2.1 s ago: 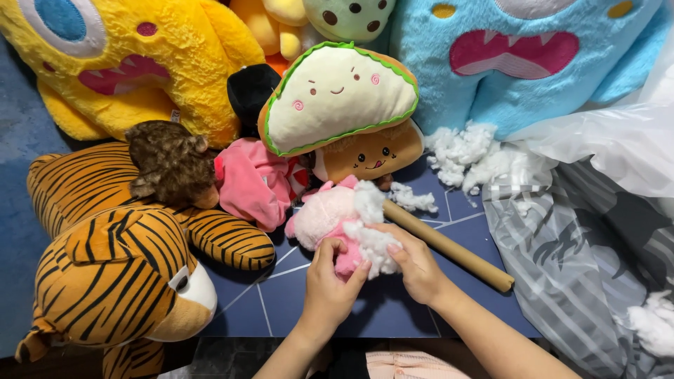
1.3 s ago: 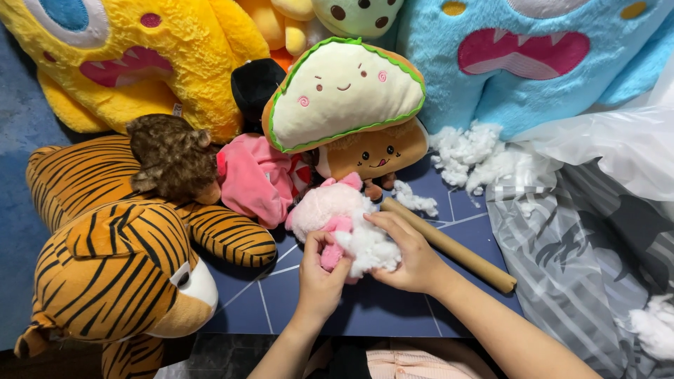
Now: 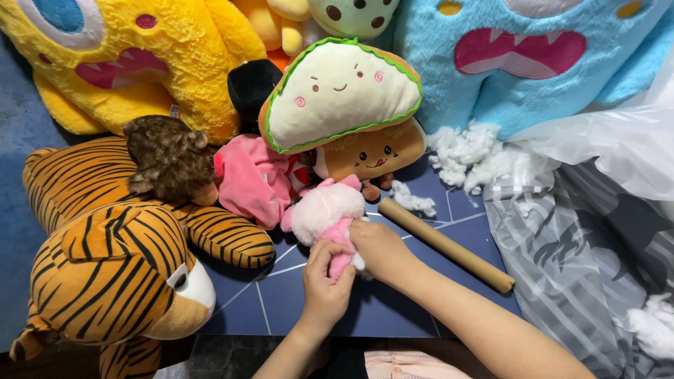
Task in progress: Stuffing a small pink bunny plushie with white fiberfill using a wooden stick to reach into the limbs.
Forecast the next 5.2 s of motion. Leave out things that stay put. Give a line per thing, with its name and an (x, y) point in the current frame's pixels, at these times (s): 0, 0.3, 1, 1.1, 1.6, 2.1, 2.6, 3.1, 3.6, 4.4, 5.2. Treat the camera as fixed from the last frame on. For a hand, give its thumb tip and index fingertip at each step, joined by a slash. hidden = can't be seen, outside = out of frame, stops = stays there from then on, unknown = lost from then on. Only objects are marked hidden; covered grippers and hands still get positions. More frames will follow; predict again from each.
small pink bunny plushie: (330, 223) (331, 226) (328, 225) (329, 226) (342, 226) (345, 225) (341, 225) (340, 223) (352, 228) (350, 222) (343, 221)
wad of white fiberfill: (359, 256) (359, 237) (351, 254) (353, 258) (365, 259) (361, 263) (370, 250) (365, 254) (348, 248) (378, 258) hidden
left hand: (348, 264)/(351, 254) (359, 253)/(346, 256) (347, 247)/(329, 255) (342, 247)/(323, 255) (360, 250)/(338, 252) (345, 259)/(332, 251) (351, 267)/(340, 261) (354, 256)/(334, 230) (342, 258)/(340, 268) (359, 261)/(349, 262) (351, 266)/(348, 272)
right hand: (352, 250)/(359, 248) (356, 241)/(358, 235) (354, 248)/(352, 241) (353, 254)/(359, 233) (376, 241)/(365, 234) (370, 257)/(356, 251) (367, 241)/(370, 225) (372, 258)/(365, 246) (343, 252)/(351, 262) (392, 285)/(392, 273) (354, 281)/(346, 270)

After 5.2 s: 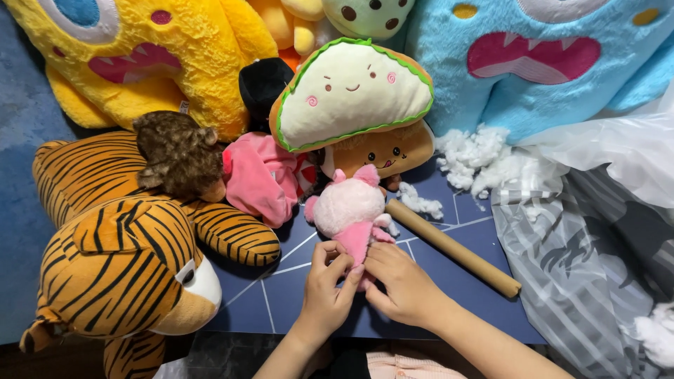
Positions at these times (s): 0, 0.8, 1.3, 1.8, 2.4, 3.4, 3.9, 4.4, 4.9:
small pink bunny plushie: (351, 221) (362, 237) (384, 239) (374, 237) (373, 251) (375, 244) (363, 232) (367, 229) (363, 238)
wooden stick: (453, 247) (453, 247) (453, 247) (453, 247) (453, 247) (453, 247) (453, 247) (510, 240) (473, 242)
left hand: (358, 266)/(354, 272) (350, 266)/(354, 273) (379, 238)/(366, 211) (370, 234)/(360, 209) (343, 258)/(323, 206) (343, 269)/(332, 229) (348, 269)/(323, 227) (361, 198)/(353, 189) (390, 200)/(396, 208)
right hand: (361, 281)/(353, 270) (405, 266)/(399, 240) (410, 248)/(419, 246) (362, 284)/(365, 266) (423, 298)/(435, 306) (425, 256)/(420, 251) (460, 276)/(462, 239) (540, 268)/(529, 249) (493, 266)/(484, 243)

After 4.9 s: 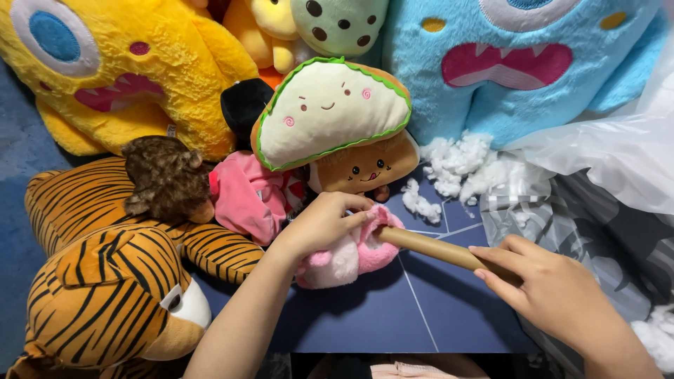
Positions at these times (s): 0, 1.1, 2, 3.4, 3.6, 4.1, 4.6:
small pink bunny plushie: (350, 253) (357, 243) (361, 235) (361, 250) (359, 250) (362, 249) (370, 248)
wooden stick: (455, 255) (435, 264) (436, 304) (431, 312) (415, 311) (401, 304) (411, 314)
left hand: (374, 213)/(381, 221) (333, 258)/(302, 214) (370, 294)/(358, 285) (362, 307)/(340, 304) (374, 311)/(358, 303) (367, 313)/(353, 323) (334, 278)/(328, 291)
right hand: (482, 275)/(473, 252) (454, 269)/(444, 270) (468, 316)/(448, 298) (469, 322)/(449, 302) (436, 318)/(420, 295) (411, 307)/(400, 281) (428, 321)/(416, 297)

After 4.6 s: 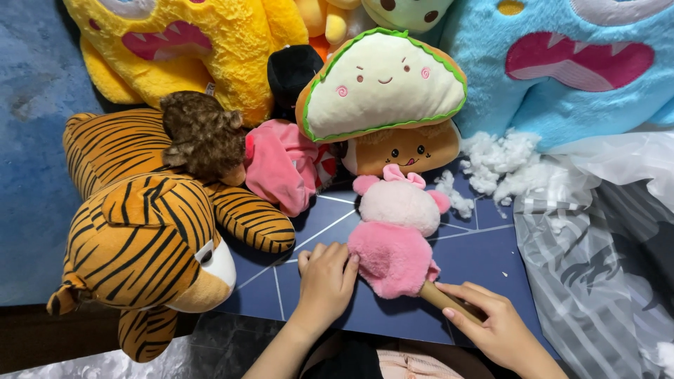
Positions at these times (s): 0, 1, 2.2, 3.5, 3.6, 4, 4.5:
small pink bunny plushie: (396, 232) (405, 236) (421, 229) (392, 222) (390, 220) (382, 238) (401, 217)
wooden stick: (439, 299) (454, 311) (465, 307) (536, 273) (530, 274) (475, 237) (474, 233)
left hand: (356, 256)/(347, 269) (367, 267)/(357, 283) (410, 274)/(399, 279) (385, 218)/(380, 189) (368, 215)/(368, 187) (366, 245)/(332, 190) (378, 240)/(366, 186)
right hand: (446, 310)/(436, 286) (464, 326)/(455, 299) (478, 332)/(475, 307) (572, 311)/(561, 283) (562, 311)/(550, 282) (492, 271)/(491, 247) (494, 182)/(522, 138)

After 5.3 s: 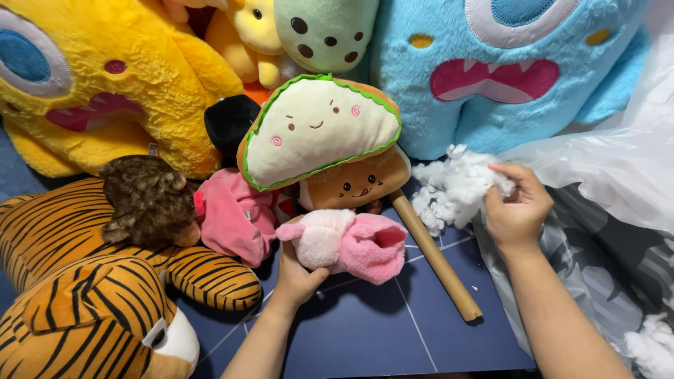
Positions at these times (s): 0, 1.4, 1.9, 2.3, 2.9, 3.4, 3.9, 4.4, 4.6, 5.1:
wad of white fiberfill: (469, 182) (379, 231) (360, 238) (353, 232) (364, 231) (362, 235) (370, 240) (378, 244) (387, 241) (364, 237)
left hand: (339, 268)/(303, 218) (335, 263)/(312, 221) (335, 262)/(310, 220) (335, 261)/(309, 218) (334, 263)/(315, 224) stops
right hand: (488, 178)/(495, 168) (386, 249)/(397, 196) (382, 237)/(377, 227) (365, 238)/(360, 225) (382, 247)/(373, 232) (359, 252)/(353, 202) (367, 246)/(368, 246) (379, 255)/(375, 235) (406, 260)/(429, 212) (377, 239)/(375, 227)

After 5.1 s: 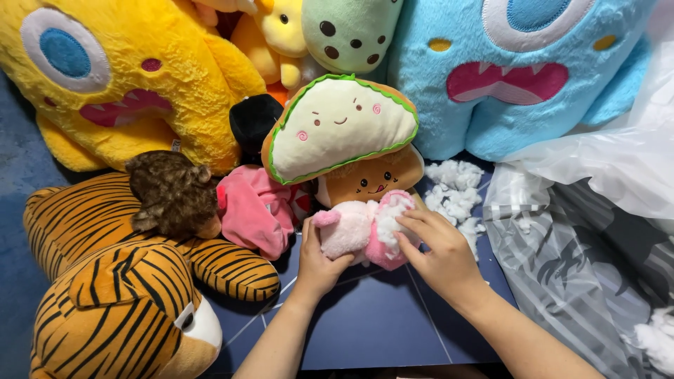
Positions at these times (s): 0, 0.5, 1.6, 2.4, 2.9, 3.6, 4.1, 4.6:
small pink bunny plushie: (362, 232) (367, 237) (365, 237) (364, 237) (367, 241) (368, 245) (369, 250) (369, 260)
wad of white fiberfill: (391, 224) (392, 244) hidden (393, 239) hidden hidden hidden hidden
right hand: (395, 232)/(394, 220) (399, 251)/(393, 246) (379, 257)/(399, 258) (407, 259)/(411, 245) (396, 277)/(400, 271) (406, 265)/(395, 243) (410, 274)/(403, 258) (450, 276)/(457, 241)

